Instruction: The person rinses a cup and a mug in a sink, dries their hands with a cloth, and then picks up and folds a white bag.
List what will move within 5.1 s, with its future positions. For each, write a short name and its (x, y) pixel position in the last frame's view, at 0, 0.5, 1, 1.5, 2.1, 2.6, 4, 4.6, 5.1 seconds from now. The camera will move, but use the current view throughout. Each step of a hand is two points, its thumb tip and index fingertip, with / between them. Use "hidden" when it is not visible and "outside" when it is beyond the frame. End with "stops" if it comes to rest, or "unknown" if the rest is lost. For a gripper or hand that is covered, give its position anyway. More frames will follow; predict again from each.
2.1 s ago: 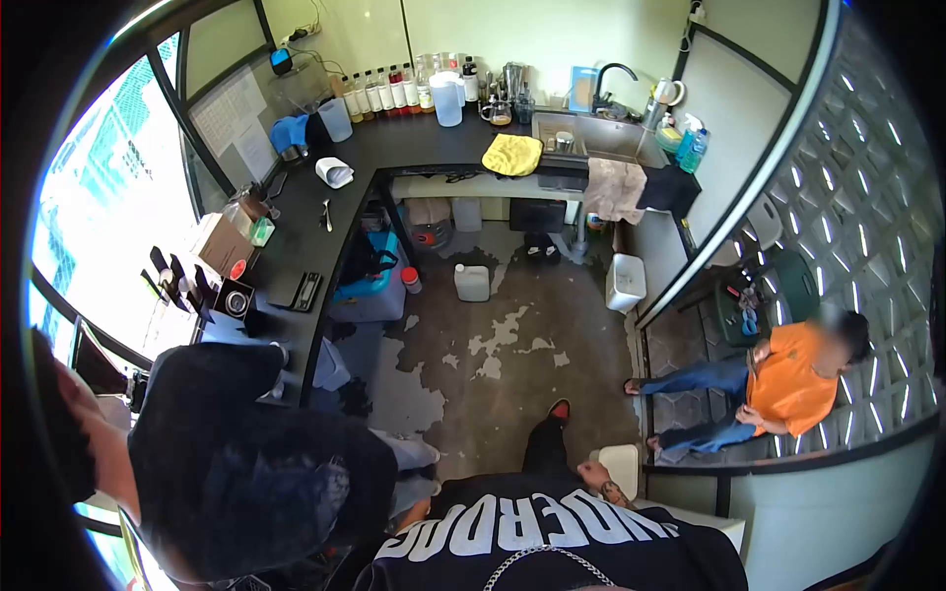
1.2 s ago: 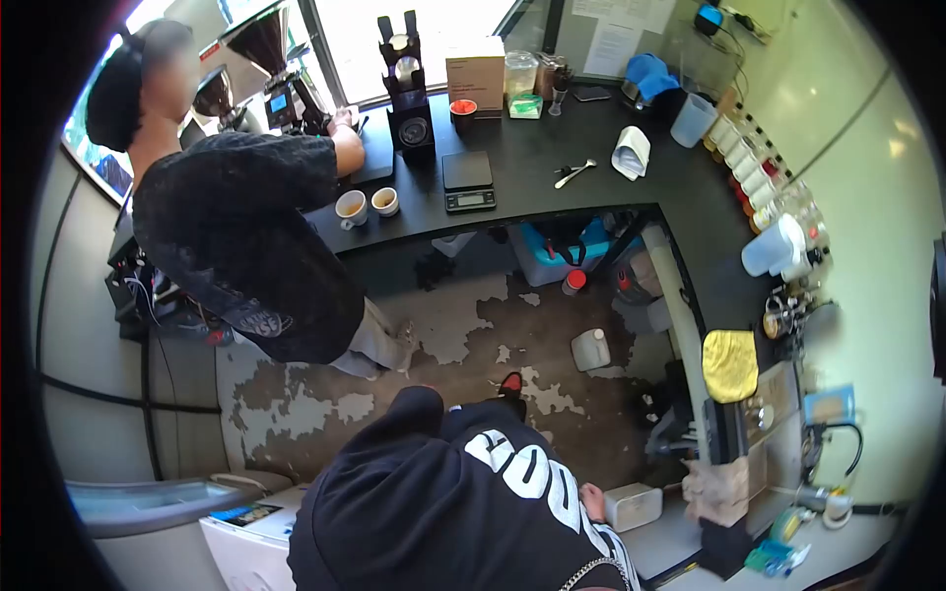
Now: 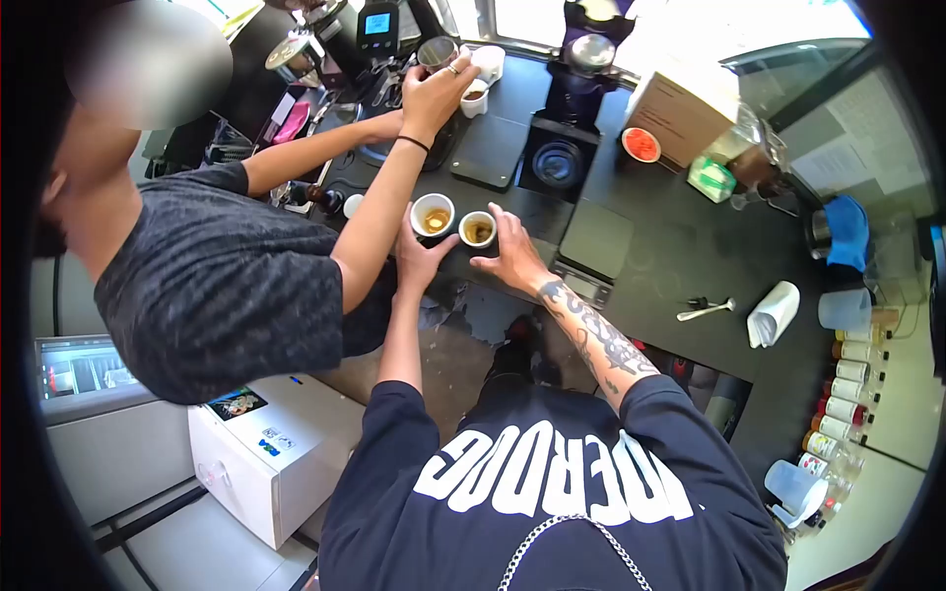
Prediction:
grey mug with white interior: (432, 216) (492, 230) (695, 442) (680, 534) (719, 501) (732, 481) (732, 477) (731, 489) (724, 514)
small espresso cup: (477, 229) (557, 258) (688, 509) (723, 578) (753, 551) (751, 540) (750, 541) (749, 554) outside
left hand: (454, 236)/(409, 204) (506, 256)/(482, 208) (676, 461)/(715, 429) (661, 546)/(698, 527) (702, 512)/(739, 490) (716, 491)/(751, 469) (715, 487)/(751, 465) (714, 499)/(750, 480) (707, 523)/(741, 509)
right hand: (479, 261)/(494, 206) (544, 280)/(569, 244) (670, 512)/(705, 510) (717, 573)/(728, 581) (744, 552)/(760, 552) (742, 546)/(758, 539) (743, 543)/(754, 549) (753, 557)/(747, 551) (738, 589)/outside

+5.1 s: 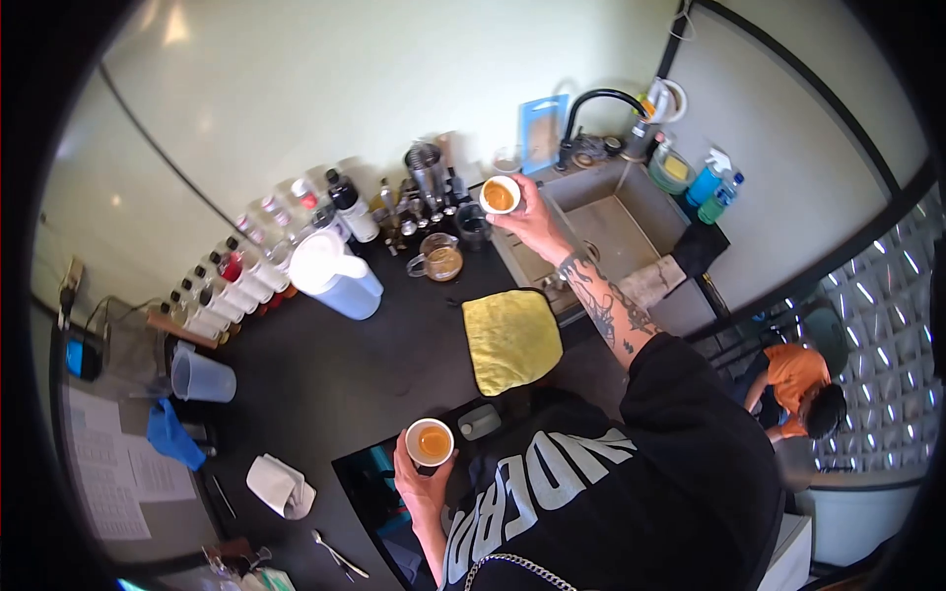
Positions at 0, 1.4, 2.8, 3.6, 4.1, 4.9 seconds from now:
grey mug with white interior: (429, 443) (533, 284) (446, 241) (431, 231) (432, 231) (439, 233)
left hand: (454, 455)/(405, 432) (559, 293)/(505, 275) (401, 377)/(365, 386) unknown
right hand: (490, 218)/(507, 178) (590, 238)/(568, 213) (449, 255)/(446, 220) (413, 227)/(439, 231) (418, 215)/(442, 236) (444, 227)/(442, 237)

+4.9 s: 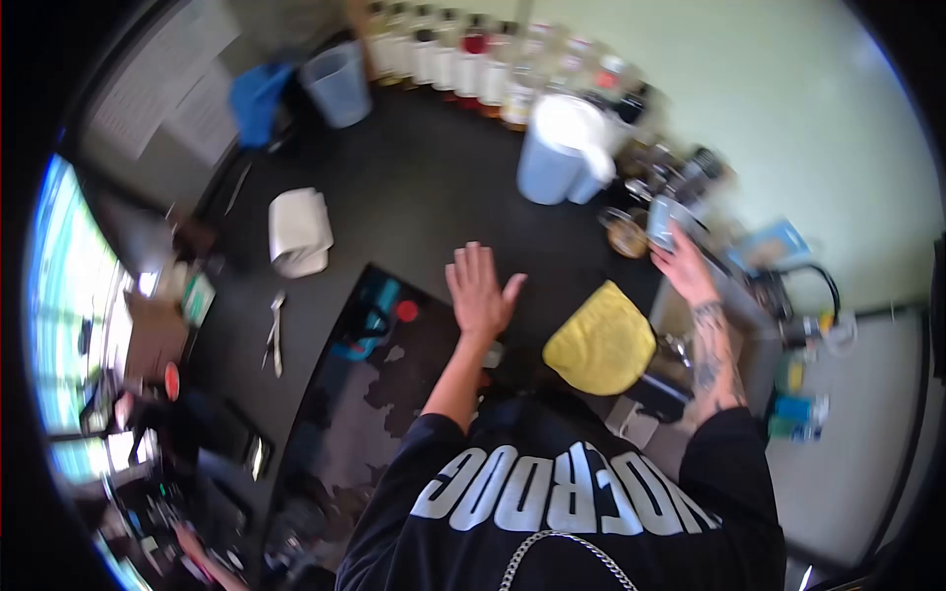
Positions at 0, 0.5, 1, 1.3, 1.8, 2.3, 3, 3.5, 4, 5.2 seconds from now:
grey mug with white interior: (665, 223) (770, 320) (756, 354) (771, 349) (778, 334) (787, 339) (795, 356) (789, 347) (786, 339) (779, 341)
left hand: (521, 277)/(484, 249) (571, 285)/(567, 270) (756, 338)/(751, 344) (766, 331)/(765, 340) (777, 317)/(773, 325) (783, 320)/(778, 335) (787, 341)/(776, 348) (790, 336)/(782, 334) (796, 337)/(793, 328) (783, 349)/(787, 326)
right hand: (676, 225)/(661, 227) (750, 334)/(758, 317) (747, 371)/(757, 347) (771, 368)/(779, 338) (766, 305)/(772, 292) (782, 355)/(798, 337) (784, 365)/(806, 352) (780, 356)/(797, 343) (771, 346)/(788, 332) (771, 351)/(789, 334)

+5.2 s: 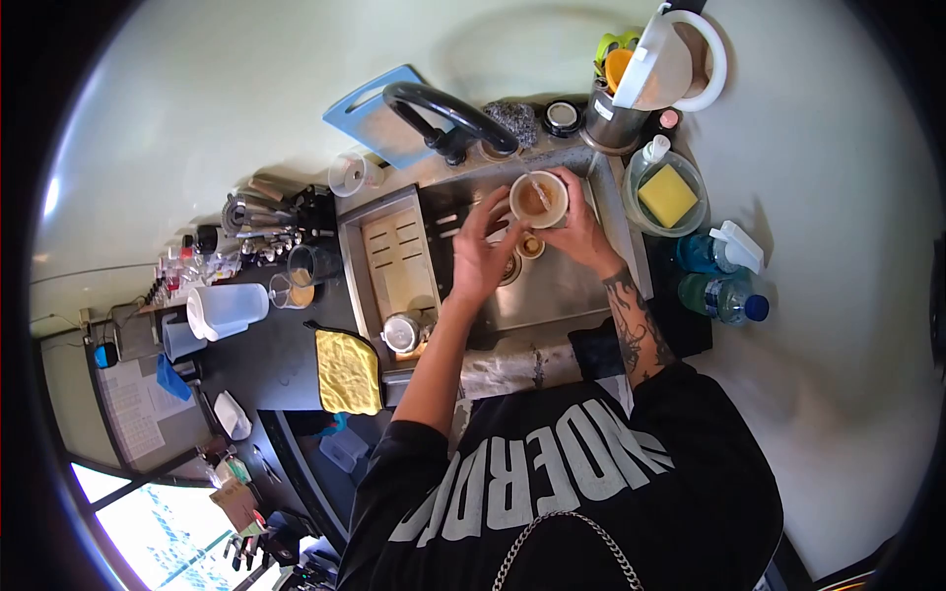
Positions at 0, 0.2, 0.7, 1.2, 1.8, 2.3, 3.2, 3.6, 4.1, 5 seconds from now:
grey mug with white interior: (538, 201) (551, 234) (570, 267) (558, 233) (517, 200) (467, 256) (540, 184) (531, 199) (537, 181) (369, 269)
small espresso cup: (531, 245) (531, 245) (537, 240) (538, 235) stops
left hand: (524, 226)/(499, 188) (476, 240)/(473, 226) (525, 248)/(526, 244) (520, 222)/(516, 208) (491, 190)/(508, 192) (441, 251)/(468, 240) (512, 176)/(516, 171) (518, 197)/(506, 179) (550, 209)/(546, 197) (509, 290)/(497, 269)
right hand: (533, 229)/(553, 172) (549, 255)/(557, 204) (560, 268)/(571, 271) (551, 255)/(575, 212) (550, 238)/(562, 209) (547, 255)/(550, 239) (518, 208)/(531, 173) (558, 180)/(520, 191) (571, 184)/(548, 180) (377, 279)/(370, 254)

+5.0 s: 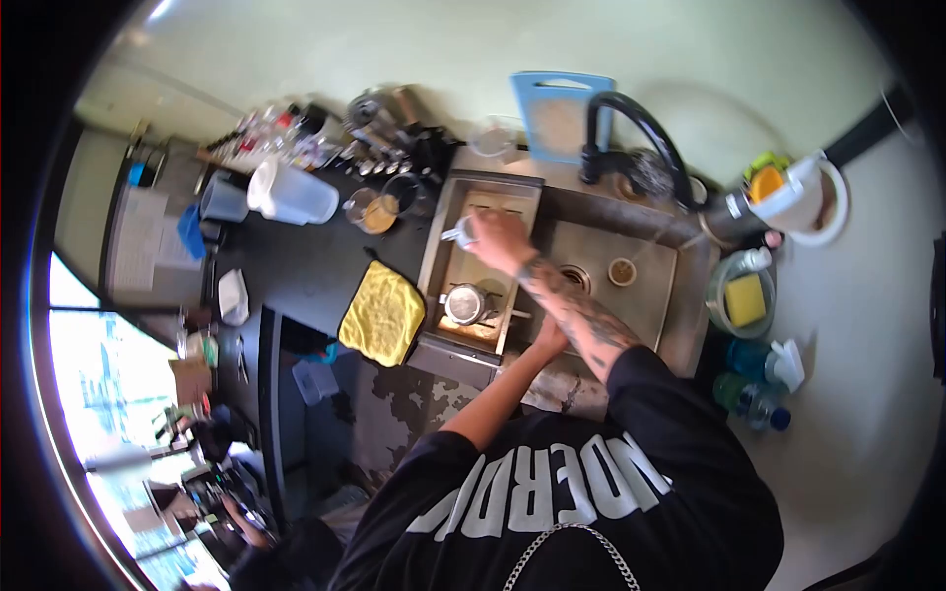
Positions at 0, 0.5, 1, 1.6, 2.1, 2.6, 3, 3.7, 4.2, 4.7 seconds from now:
small espresso cup: (622, 272) (625, 272) (614, 267) (626, 267) (628, 259) (643, 256) (637, 255) (654, 257) stops
left hand: (582, 315)/(579, 291) (580, 308)/(580, 300) (605, 271)/(596, 258) (618, 269)/(609, 259) (621, 252)/(618, 248) (630, 231)/(646, 247) (621, 231)/(640, 252) (645, 242)/(638, 240) (651, 269)/(650, 247) (652, 278)/(644, 258)
right hand: (471, 244)/(477, 219) (611, 288)/(616, 281) (602, 283)/(622, 255) (628, 271)/(623, 261) (649, 254)/(632, 250) (632, 273)/(659, 240) (627, 273)/(648, 236) (633, 273)/(656, 238) (627, 279)/(650, 254) (633, 279)/(657, 249)

